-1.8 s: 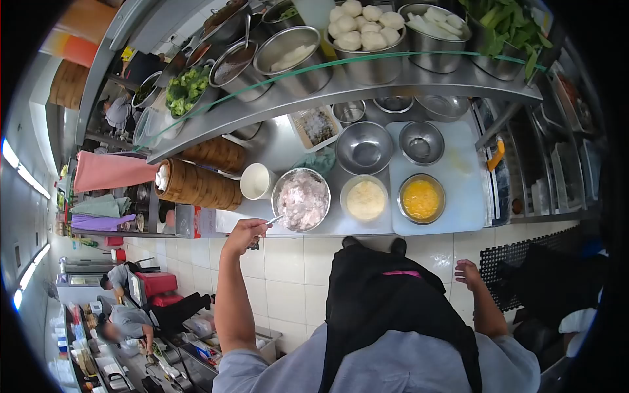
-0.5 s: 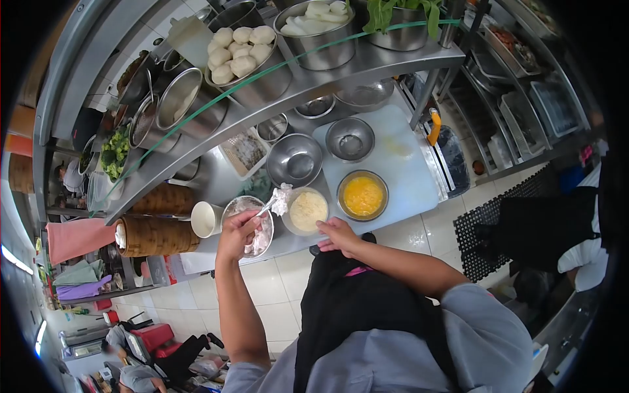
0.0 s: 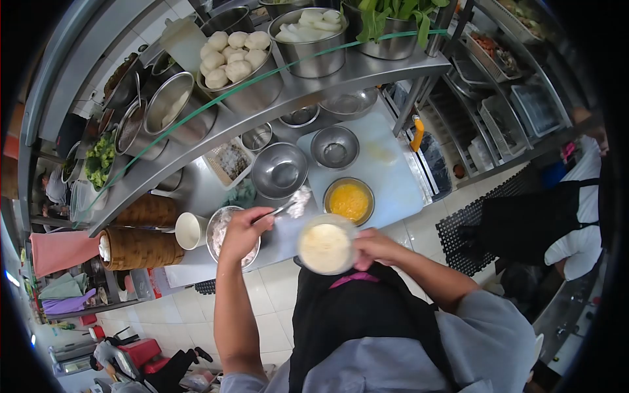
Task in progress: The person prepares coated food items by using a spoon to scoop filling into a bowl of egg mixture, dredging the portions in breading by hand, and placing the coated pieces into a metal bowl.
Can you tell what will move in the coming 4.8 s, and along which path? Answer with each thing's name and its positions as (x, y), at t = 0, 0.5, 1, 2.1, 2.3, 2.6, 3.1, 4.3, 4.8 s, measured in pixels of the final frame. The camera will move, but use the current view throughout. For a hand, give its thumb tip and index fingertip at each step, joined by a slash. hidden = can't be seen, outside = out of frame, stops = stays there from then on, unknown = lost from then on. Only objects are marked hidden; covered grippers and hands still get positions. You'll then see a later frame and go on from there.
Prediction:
small metal spoon-like tongs: (278, 210) (343, 207) (315, 215) (279, 230) (265, 233) (273, 227) (272, 225) (270, 234) (261, 233)
clear plastic bowl of breadcrumbs: (327, 246) (397, 176) (394, 176) (394, 174) (376, 188) (343, 193) stops
metal bowl of beaten egg: (348, 201) (348, 201) (334, 211) (286, 224) stops
piece of meat: (299, 201) (353, 199) (325, 211) hidden hidden hidden hidden (275, 221) (268, 219)
left hand: (271, 215)/(272, 210) (331, 216)/(331, 213) (306, 220)/(304, 220) (275, 235)/(272, 236) (261, 234)/(254, 235) (273, 232)/(264, 232) (266, 228)/(264, 226) (270, 234)/(268, 235) (261, 236)/(258, 236)
right hand: (352, 242)/(350, 248) (411, 188)/(405, 195) (352, 214)/(360, 214) (390, 196)/(392, 190) (376, 213)/(379, 213) (347, 219)/(349, 216) (359, 148)/(361, 147) (373, 163)/(372, 163) (373, 165)/(371, 165)

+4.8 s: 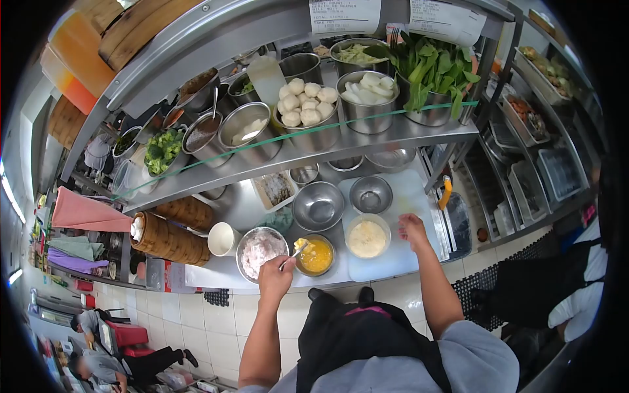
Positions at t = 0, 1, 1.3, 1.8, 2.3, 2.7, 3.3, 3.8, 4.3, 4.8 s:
small metal spoon-like tongs: (293, 255) (288, 249) (288, 252) (289, 255) (333, 230) (357, 235) (305, 262) (272, 284) (256, 273) (244, 261)
piece of meat: (302, 245) (299, 241) (301, 244) (300, 249) (350, 226) (372, 243) (361, 235) (362, 236) (359, 235) (356, 243)
left hand: (293, 258)/(290, 257) (285, 253)/(281, 254) (288, 256)/(284, 257) (287, 259)/(283, 258) (334, 233)/(329, 231) (354, 237)/(342, 234) (303, 268)/(305, 267) (270, 288)/(277, 287) (252, 280)/(261, 278) (240, 267)/(249, 266)
right hand: (401, 216)/(400, 216) (404, 217)/(403, 218) (407, 220)/(404, 220) (415, 224)/(412, 224) (424, 219)/(422, 218) (410, 216)/(409, 213) (366, 235)/(365, 225) (366, 241)/(365, 228) (357, 230)/(360, 230) (357, 248)/(355, 235)

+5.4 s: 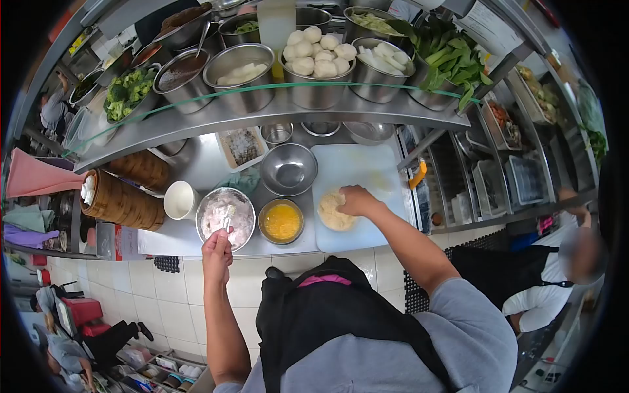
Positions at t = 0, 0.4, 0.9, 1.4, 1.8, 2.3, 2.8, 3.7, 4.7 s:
right hand: (342, 206)/(341, 192) (341, 204)/(339, 199) (328, 213)/(332, 194) (343, 202)/(341, 193) (330, 208)/(331, 207) (341, 210)/(341, 207) (337, 215)/(339, 207) (341, 206)/(342, 196) (331, 207)/(331, 206)

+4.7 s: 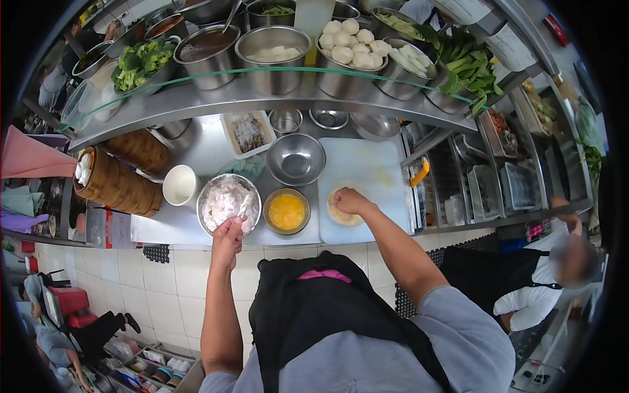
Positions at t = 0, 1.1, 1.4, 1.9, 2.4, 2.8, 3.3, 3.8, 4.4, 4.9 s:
right hand: (337, 199)/(336, 199) (342, 209)/(343, 193) (349, 201)/(349, 193) (345, 212)/(345, 214) (351, 203)/(353, 193) (348, 207)/(351, 197) (352, 202)/(350, 193) (344, 203)/(343, 202) (351, 201)/(352, 199) (342, 206)/(345, 206)

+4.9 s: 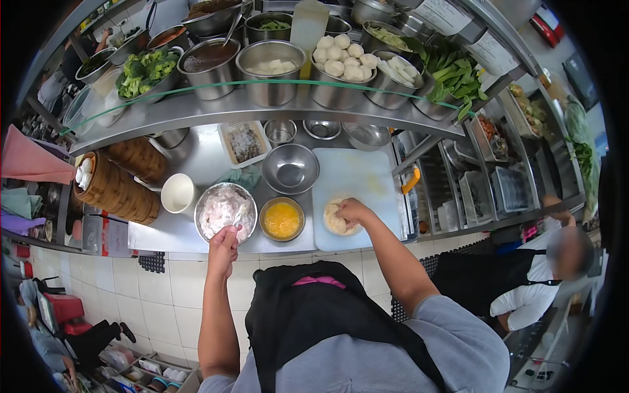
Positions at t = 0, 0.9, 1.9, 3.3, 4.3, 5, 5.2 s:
small metal spoon-like tongs: (238, 218) (237, 215) (239, 219) (226, 232) (277, 186) (350, 154) (425, 181)
small steel bowl: (321, 129) (321, 129) (321, 129) (321, 129) (321, 129) (353, 139) (430, 186)
piece of meat: (337, 213) (339, 213) (345, 208) (291, 169) (351, 167) (443, 239) (451, 253)
left hand: (234, 225)/(241, 226) (233, 221)/(240, 222) (235, 225)/(241, 227) (222, 238)/(230, 240) (285, 201)/(284, 200) (348, 149)/(349, 148) (427, 188)/(423, 184)
right hand: (336, 214)/(339, 213) (343, 214)/(344, 209) (346, 208)/(342, 202) (290, 170)/(286, 164) (352, 166)/(346, 160) (444, 239)/(442, 232) (453, 253)/(452, 247)

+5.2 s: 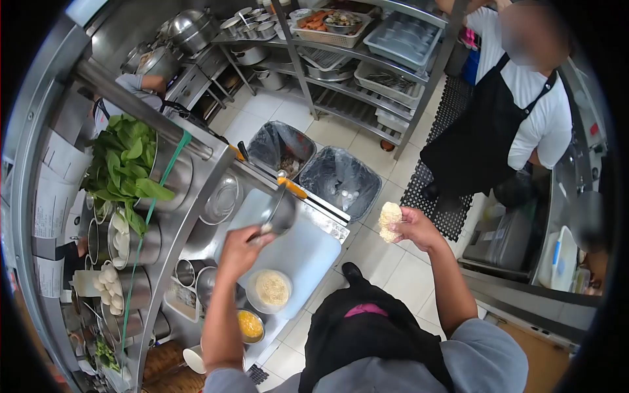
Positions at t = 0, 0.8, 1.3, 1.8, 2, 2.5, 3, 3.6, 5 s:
small metal spoon-like tongs: (260, 232) (304, 207) (263, 264) (231, 346) (231, 371) (217, 379) (216, 378) (213, 377) (249, 325)
small steel bowl: (280, 212) (324, 203) (258, 243) stops
piece of meat: (389, 222) (388, 221) (340, 228) (257, 242) (265, 237) stops
piece of meat: hidden hidden hidden hidden hidden hidden (214, 356) (208, 370) hidden
left hand: (270, 234)/(264, 234) (321, 206)/(315, 212) (253, 272)/(250, 259) (232, 349)/(226, 342) (234, 373)/(227, 368) (224, 384)/(214, 381) (218, 382)/(214, 379) (214, 380)/(209, 377) (247, 324)/(242, 327)
right hand: (390, 223)/(385, 214) (389, 222)/(383, 212) (341, 229)/(334, 220) (255, 240)/(252, 230) (262, 234)/(260, 226) (205, 329)/(203, 322) (216, 355)/(214, 348) (208, 360)/(202, 359) (283, 282)/(280, 275)

